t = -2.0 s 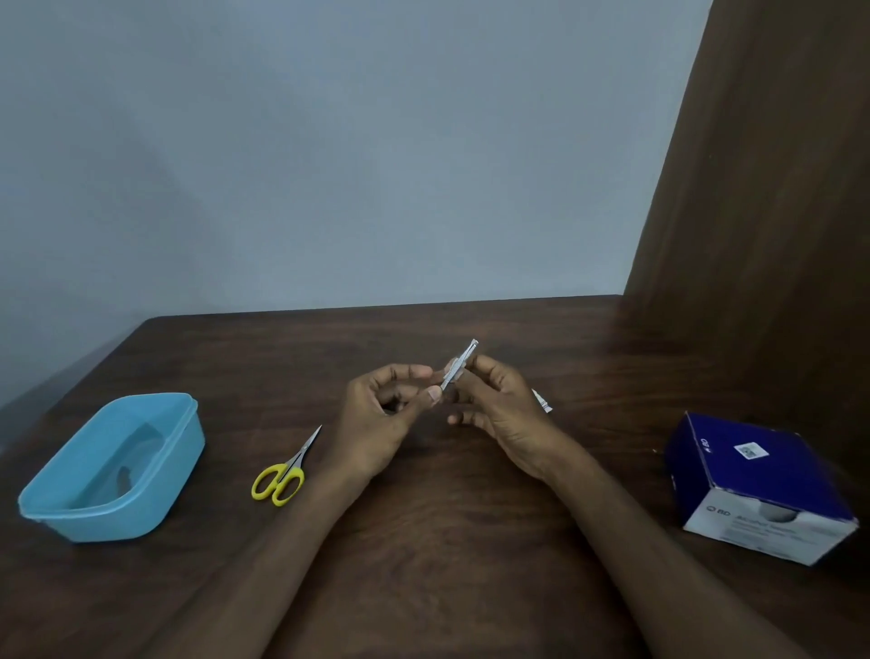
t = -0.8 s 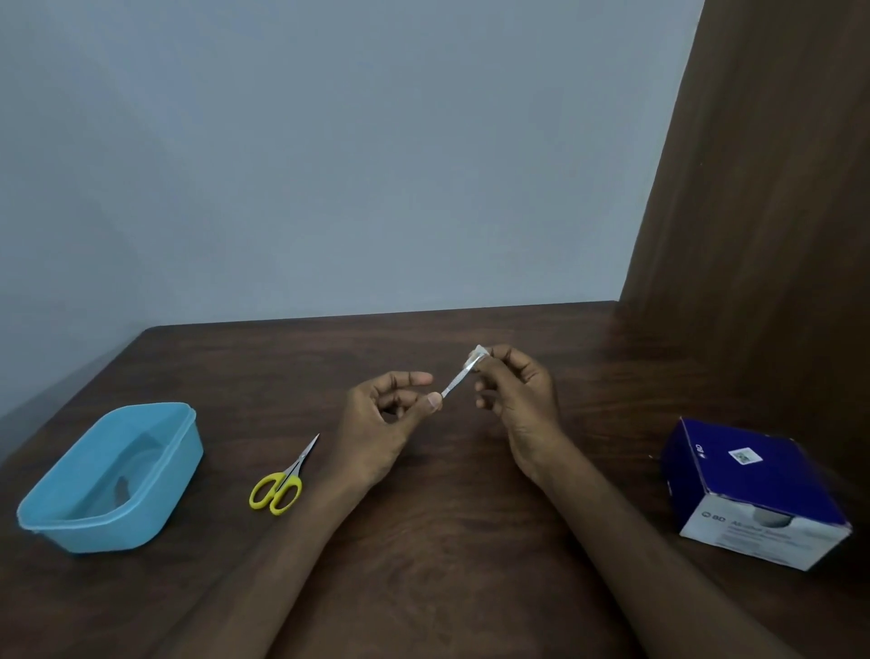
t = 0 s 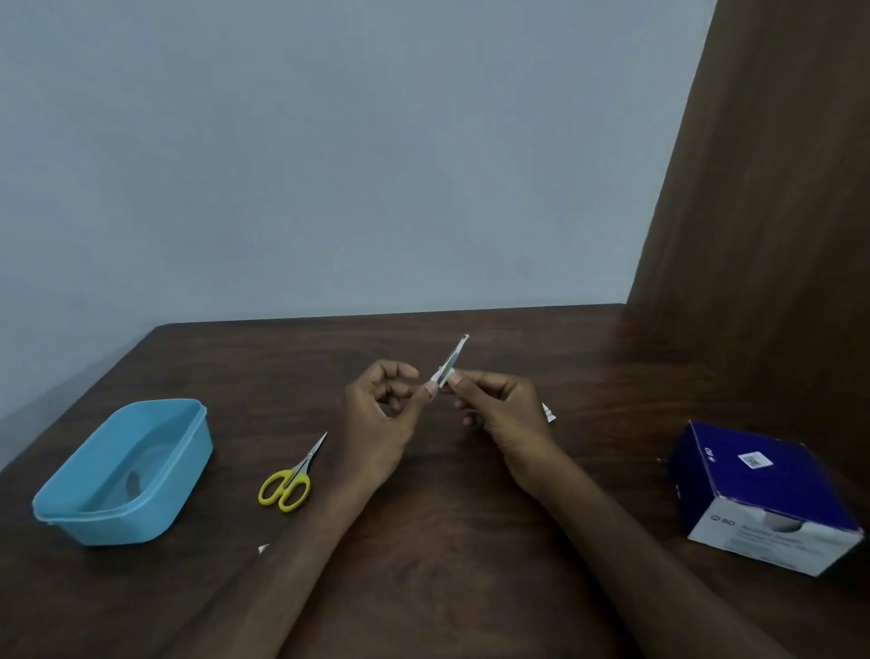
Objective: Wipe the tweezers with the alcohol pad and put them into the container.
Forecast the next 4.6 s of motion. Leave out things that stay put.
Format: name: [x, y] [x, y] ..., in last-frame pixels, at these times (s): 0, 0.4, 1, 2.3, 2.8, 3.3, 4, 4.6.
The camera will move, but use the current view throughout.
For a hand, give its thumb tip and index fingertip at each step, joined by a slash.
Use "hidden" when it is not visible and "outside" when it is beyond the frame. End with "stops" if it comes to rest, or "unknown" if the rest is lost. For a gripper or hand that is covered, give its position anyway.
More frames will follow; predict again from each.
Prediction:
metal tweezers: [449, 361] [459, 363] [424, 389] [429, 381] [428, 385] [426, 388] [438, 393] [446, 392]
white alcohol pad: [446, 376] [453, 378] [443, 393] [463, 380] [467, 378] [481, 378] [447, 401] [466, 395]
left hand: [432, 383]/[415, 379] [431, 378]/[424, 373] [403, 369]/[408, 361] [401, 370]/[398, 371] [408, 373]/[404, 376] [410, 375]/[405, 377] [419, 378]/[414, 379] [441, 400]/[447, 394]
right hand: [456, 377]/[446, 380] [453, 379]/[449, 390] [446, 392]/[445, 407] [461, 383]/[460, 387] [467, 381]/[466, 360] [473, 379]/[482, 375] [443, 404]/[442, 391] [457, 395]/[460, 382]

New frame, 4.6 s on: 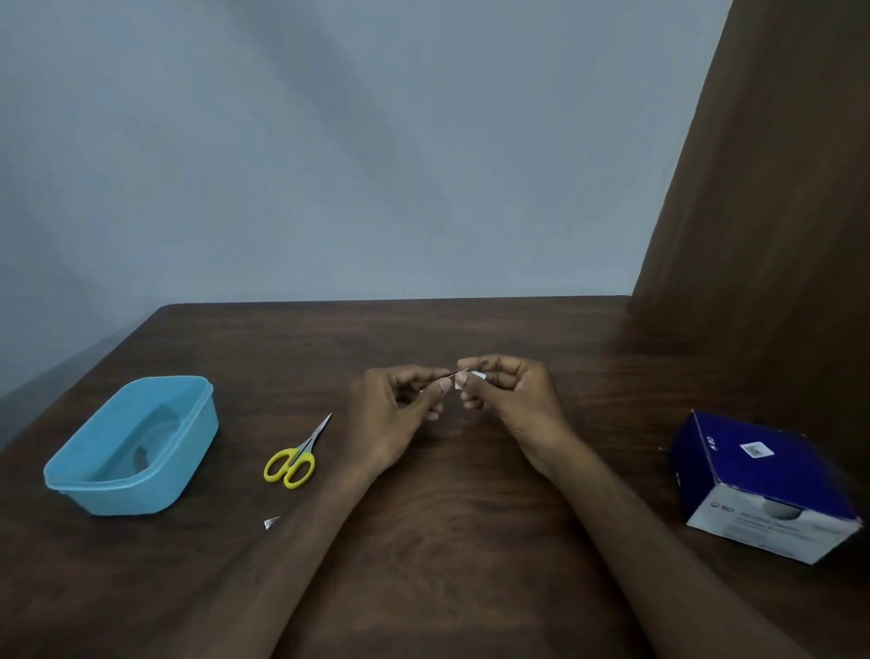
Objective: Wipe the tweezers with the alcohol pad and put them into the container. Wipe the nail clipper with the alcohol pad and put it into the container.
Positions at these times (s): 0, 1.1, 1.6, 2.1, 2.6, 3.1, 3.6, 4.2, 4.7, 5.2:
metal tweezers: [450, 375] [452, 372] [446, 382] [444, 368] [424, 361] [425, 359] [366, 371] [121, 440] hidden hidden
white alcohol pad: [469, 379] [466, 375] [466, 380] [463, 370] [451, 387] [440, 392] [415, 425] [407, 447] [406, 445] [412, 439]
left hand: [445, 382]/[450, 377] [439, 378]/[443, 374] [441, 386]/[450, 369] [430, 371]/[431, 361] [408, 350]/[410, 347] [415, 366]/[422, 357] [363, 376]/[364, 380] [122, 425]/[100, 425] [175, 403]/[148, 381] [294, 532]/[278, 490]
right hand: [460, 378]/[463, 366] [463, 366]/[472, 352] [463, 370]/[472, 356] [460, 366]/[471, 354] [449, 377]/[443, 373] [438, 382]/[432, 384] [413, 412]/[407, 408] [399, 436]/[395, 435] [401, 434]/[398, 433] [409, 426]/[406, 426]

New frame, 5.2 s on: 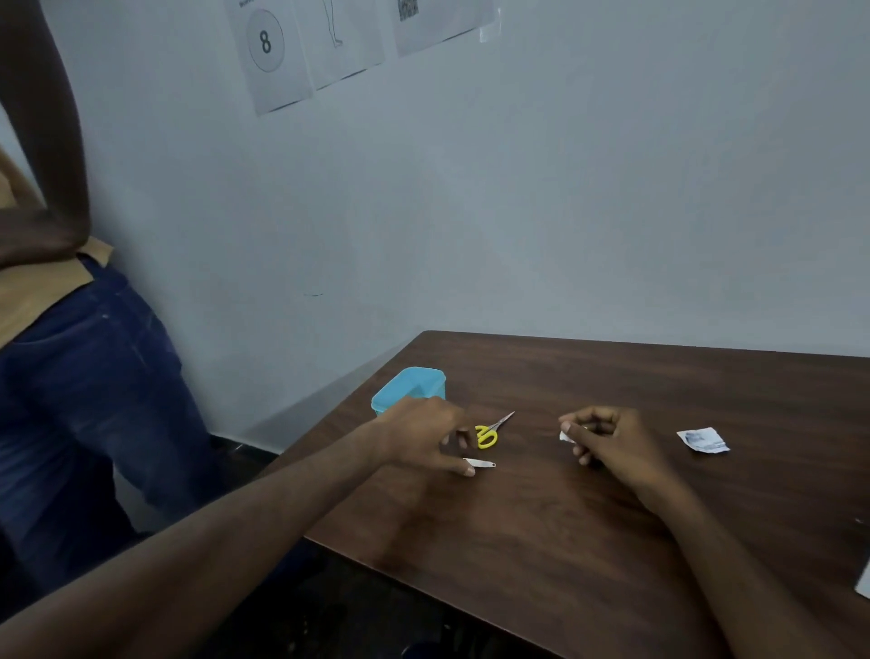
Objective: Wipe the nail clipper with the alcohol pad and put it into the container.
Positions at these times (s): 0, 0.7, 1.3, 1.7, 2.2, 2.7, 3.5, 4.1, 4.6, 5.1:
white alcohol pad: [565, 436] [609, 403] [621, 397] [600, 405] [605, 394] [607, 395] [624, 412] [618, 401] [614, 392] [595, 408]
silver nail clipper: [478, 463] [565, 423] [603, 396] [593, 391] [597, 397] [604, 399] [593, 396] [599, 394] [585, 402] [590, 402]
left hand: [477, 467]/[472, 443] [555, 422]/[558, 427] [587, 389]/[590, 389] [580, 382]/[582, 378] [589, 386]/[591, 385] [597, 401]/[602, 385] [593, 401]/[595, 393] [591, 403]/[597, 385] [580, 386]/[592, 392] [586, 388]/[588, 393]
right hand: [564, 426]/[562, 426] [604, 404]/[605, 403] [612, 396]/[610, 402] [602, 401]/[601, 407] [608, 395]/[610, 392] [603, 395]/[608, 398] [590, 397]/[596, 410] [605, 398]/[598, 407] [614, 392]/[619, 388] [594, 406]/[600, 405]

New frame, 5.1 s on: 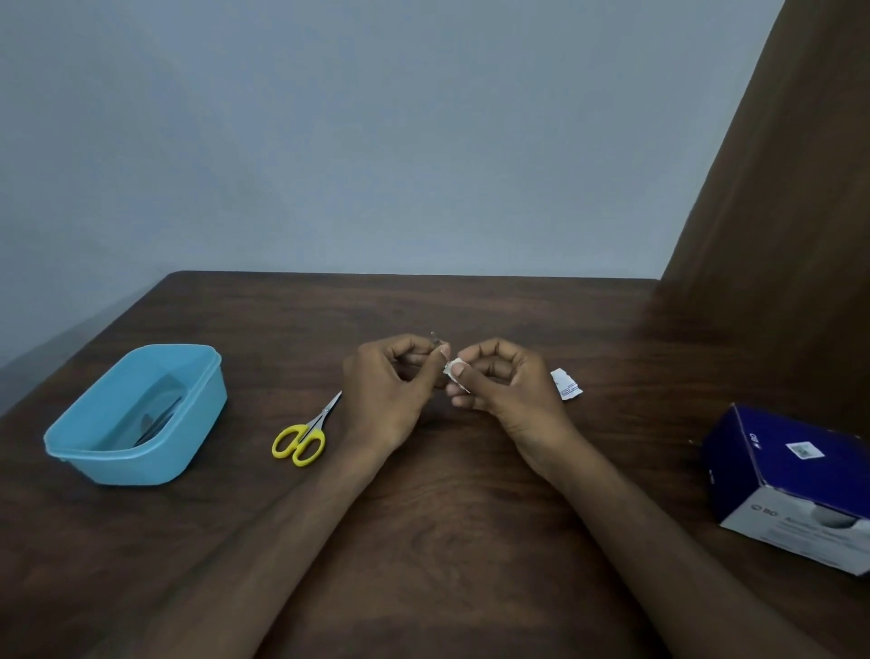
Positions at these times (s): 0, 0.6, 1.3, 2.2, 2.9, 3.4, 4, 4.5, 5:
white alcohol pad: [455, 371] [473, 372] [473, 357] [465, 348] [472, 350] [471, 350] [484, 342] [486, 334] [496, 334]
silver nail clipper: [444, 361] [459, 360] [459, 358] [454, 345] [467, 357] [482, 343] [475, 356] [468, 349] [471, 350]
left hand: [443, 347]/[446, 353] [444, 346]/[453, 351] [453, 349]/[460, 350] [442, 346]/[455, 345] [453, 352]/[461, 351] [453, 353]/[463, 353] [459, 356]/[468, 350] [451, 346]/[460, 349] [452, 349]/[461, 350]
right hand: [455, 369]/[460, 366] [468, 368]/[474, 348] [466, 354]/[480, 341] [468, 351]/[479, 343] [471, 353]/[477, 332] [468, 350]/[480, 324] [484, 337]/[485, 330] [488, 337]/[492, 323] [492, 340]/[502, 328]

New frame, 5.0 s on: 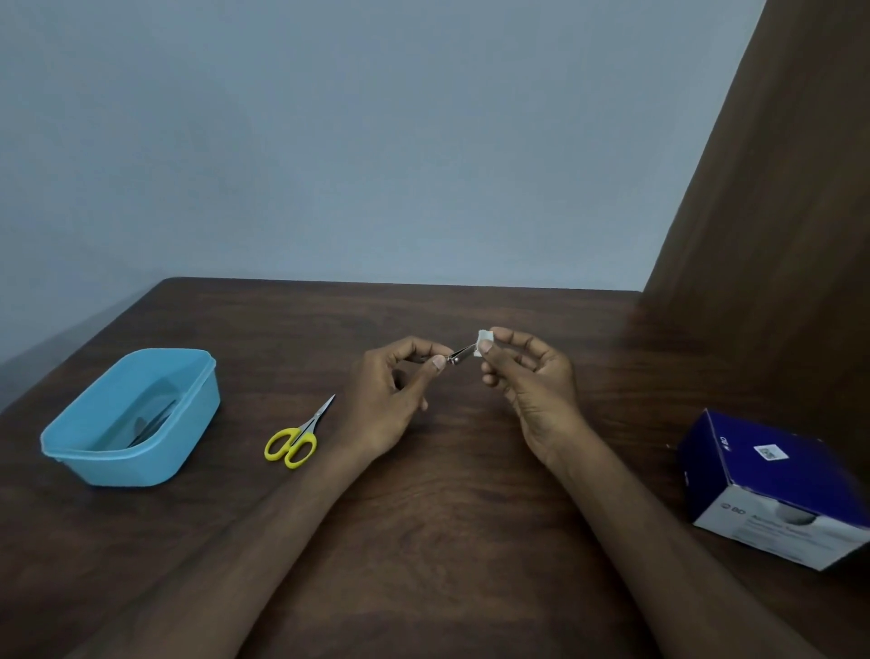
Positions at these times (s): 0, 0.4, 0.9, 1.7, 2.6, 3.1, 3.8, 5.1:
white alcohol pad: [484, 341] [492, 341] [448, 363] [443, 372] [452, 369] [449, 371] [447, 377] [468, 370]
silver nail clipper: [459, 356] [455, 353] [440, 368] [446, 363] [427, 362] [445, 397] [444, 406] [449, 371]
left hand: [442, 355]/[450, 356] [438, 356]/[446, 357] [440, 365]/[444, 371] [429, 359]/[436, 358] [422, 346]/[428, 355] [448, 392]/[464, 388] [447, 395]/[449, 365] [441, 377]/[443, 362]
right hand: [480, 346]/[489, 335] [489, 345]/[495, 345] [460, 372]/[456, 366] [460, 379]/[455, 374] [456, 367]/[460, 370] [450, 368]/[458, 358] [451, 373]/[458, 380] [456, 378]/[468, 351]

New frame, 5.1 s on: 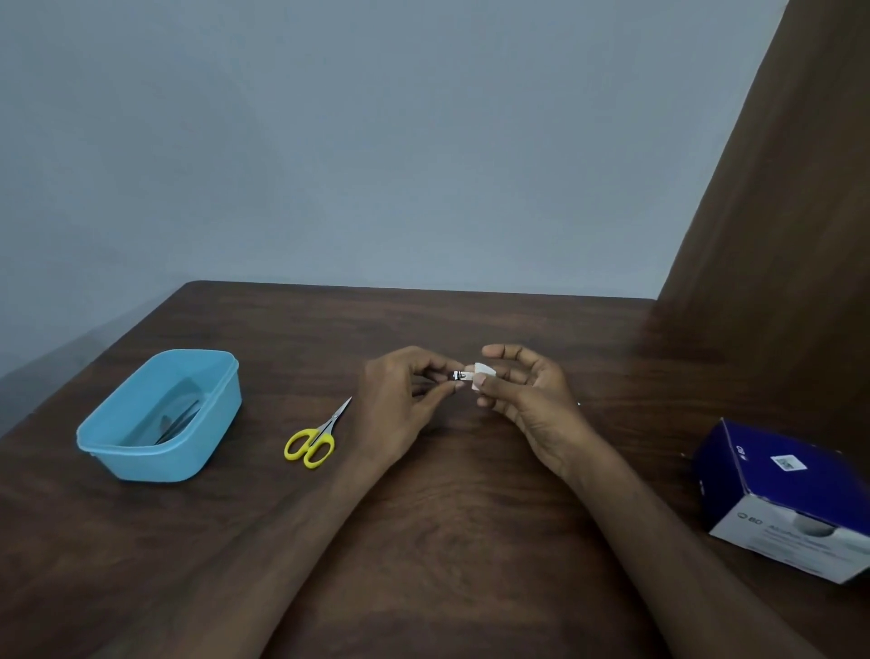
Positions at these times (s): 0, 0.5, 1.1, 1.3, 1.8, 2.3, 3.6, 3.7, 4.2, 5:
white alcohol pad: [483, 375] [481, 383] [516, 363] [484, 386] [469, 389] [509, 352] [498, 383] [494, 390] [484, 391] [487, 363]
left hand: [456, 382]/[458, 367] [453, 381]/[458, 367] [450, 372]/[451, 359] [459, 375]/[457, 363] [459, 383]/[458, 366] [462, 388]/[457, 370] [458, 381]/[463, 367] [459, 381]/[461, 365] [451, 362]/[449, 347] [441, 356]/[444, 345]
right hand: [471, 383]/[483, 357] [469, 389]/[479, 357] [500, 367]/[506, 351] [480, 373]/[483, 372] [473, 387]/[470, 359] [511, 356]/[517, 338] [492, 353]/[487, 369] [484, 361]/[487, 377] [479, 371]/[479, 373] [494, 362]/[498, 357]

